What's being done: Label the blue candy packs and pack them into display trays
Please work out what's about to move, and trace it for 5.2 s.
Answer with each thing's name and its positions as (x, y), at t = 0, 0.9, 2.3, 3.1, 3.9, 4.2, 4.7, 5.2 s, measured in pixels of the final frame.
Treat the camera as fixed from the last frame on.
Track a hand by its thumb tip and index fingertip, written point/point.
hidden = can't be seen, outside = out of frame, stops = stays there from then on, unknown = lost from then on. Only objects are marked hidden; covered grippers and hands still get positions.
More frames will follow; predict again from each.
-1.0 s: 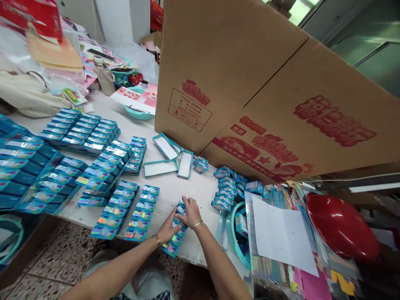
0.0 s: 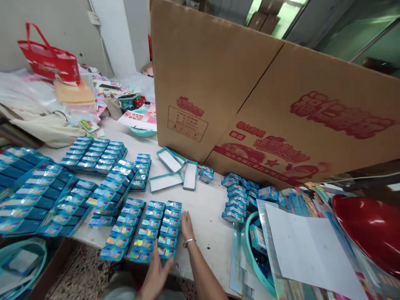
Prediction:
teal display tray: (190, 175) (197, 233) (201, 240) (201, 240) (202, 240) (201, 239) (199, 237) (198, 235)
row of four blue candy packs: (236, 208) (236, 208) (238, 204) (203, 227) (203, 228) (203, 227) (202, 221) (202, 222)
left hand: (169, 255)/(156, 236) (195, 247)/(195, 224) (234, 195)/(233, 191) (194, 222)/(196, 213) (203, 252)/(192, 223) (199, 240)/(194, 221) (194, 234)/(193, 220) (192, 241)/(192, 226)

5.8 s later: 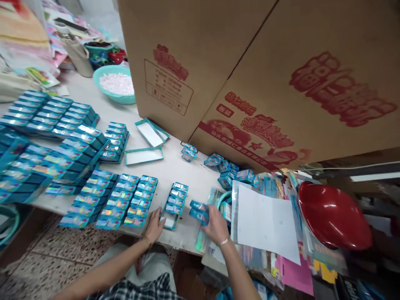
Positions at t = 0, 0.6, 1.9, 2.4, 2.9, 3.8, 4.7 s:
teal display tray: (173, 211) (173, 210) (174, 207) (168, 196) stops
row of four blue candy packs: (176, 198) (176, 198) (177, 197) (172, 187) stops
pair of blue candy packs: (199, 212) (167, 221) (170, 219) (163, 207) stops
pair of blue candy packs: (189, 152) (189, 152) (189, 152) (189, 152) (188, 152) (200, 202) (189, 211)
teal display tray: (144, 156) (144, 156) (144, 156) (144, 156) (144, 156) (167, 157) (181, 222)
left hand: (164, 218)/(163, 207) (158, 225)/(162, 211) (163, 226)/(161, 205) unknown
right hand: (205, 222)/(204, 206) (174, 237)/(173, 215) (175, 216)/(187, 209) (169, 201)/(173, 193) (188, 162)/(195, 152) (199, 205)/(210, 200) (190, 221)/(195, 207)

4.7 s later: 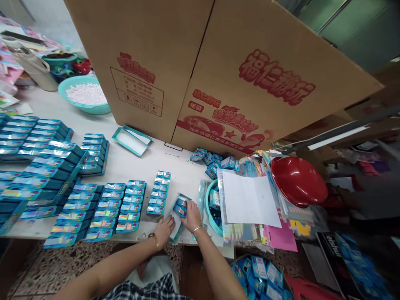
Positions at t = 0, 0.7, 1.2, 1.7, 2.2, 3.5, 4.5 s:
pair of blue candy packs: (181, 206) (181, 199) (184, 195) stops
teal display tray: (176, 219) (176, 218) (179, 214) (177, 211) (178, 212) (177, 210) (180, 209)
pair of blue candy packs: (198, 156) (198, 156) (197, 155) (191, 163) (177, 216) (180, 206) (180, 206)
pair of blue candy packs: hidden hidden hidden (229, 162) (229, 162) (228, 156) (174, 223)
left hand: (172, 235)/(177, 223) (173, 234)/(177, 224) (186, 225)/(184, 210) (183, 224)/(180, 207) (167, 249)/(174, 229) (172, 245)/(174, 227) (158, 254)/(169, 237)
right hand: (183, 215)/(186, 201) (180, 207)/(183, 191) (196, 159)/(201, 147) (194, 169)/(198, 161) (179, 226)/(181, 210) (225, 158)/(238, 152) (178, 237)/(178, 216)

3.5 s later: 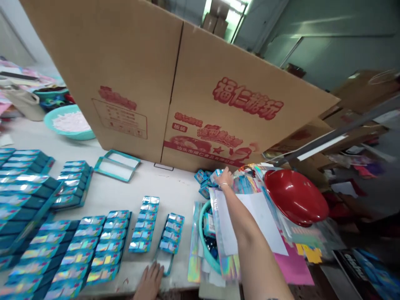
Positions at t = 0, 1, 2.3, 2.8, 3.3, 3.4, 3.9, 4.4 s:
pair of blue candy packs: (174, 223) (174, 223) (164, 198) (90, 190) (93, 188) stops
teal display tray: (169, 246) (169, 248) (167, 221) (106, 197) (110, 195) stops
pair of blue candy packs: (170, 241) (170, 241) (168, 215) (105, 195) (109, 193) stops
pair of blue candy packs: (219, 176) (160, 270) (169, 238) (118, 201) (123, 197) stops
stack of empty teal display trays: (117, 166) (117, 166) (117, 166) (117, 166) (117, 166) (117, 166) (120, 168) (152, 169)
left hand: outside/(163, 274) outside/(155, 290) unknown
right hand: (215, 178)/(228, 171) (165, 291)/(164, 259) (170, 221)/(172, 216) (104, 189)/(107, 189) (125, 190)/(127, 184) (146, 191)/(147, 186) (173, 225)/(173, 224) (167, 244)/(173, 231)

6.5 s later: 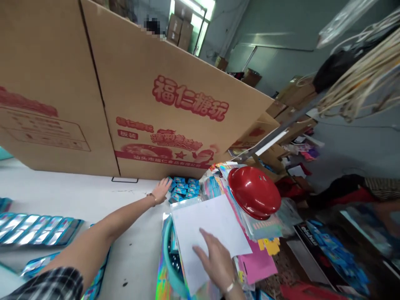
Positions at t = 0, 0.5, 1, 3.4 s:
row of blue candy packs: (178, 191) (176, 193) (175, 191) (130, 287)
left hand: (166, 197)/(172, 181) (174, 187)/(181, 179) (166, 188)/(169, 184) (142, 254)/(149, 234)
right hand: (196, 246)/(198, 229) (176, 206)/(182, 183) (177, 205)/(180, 181) unknown

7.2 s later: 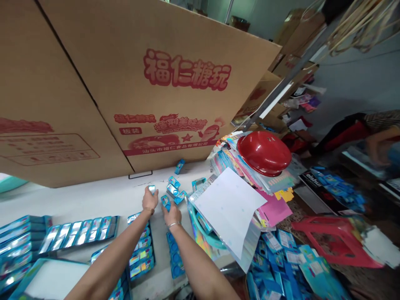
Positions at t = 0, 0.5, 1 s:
bunch of blue candy packs: (175, 190) (171, 191) (166, 203)
right hand: (165, 208)/(170, 203) (173, 185)/(176, 181) (170, 208)/(174, 214)

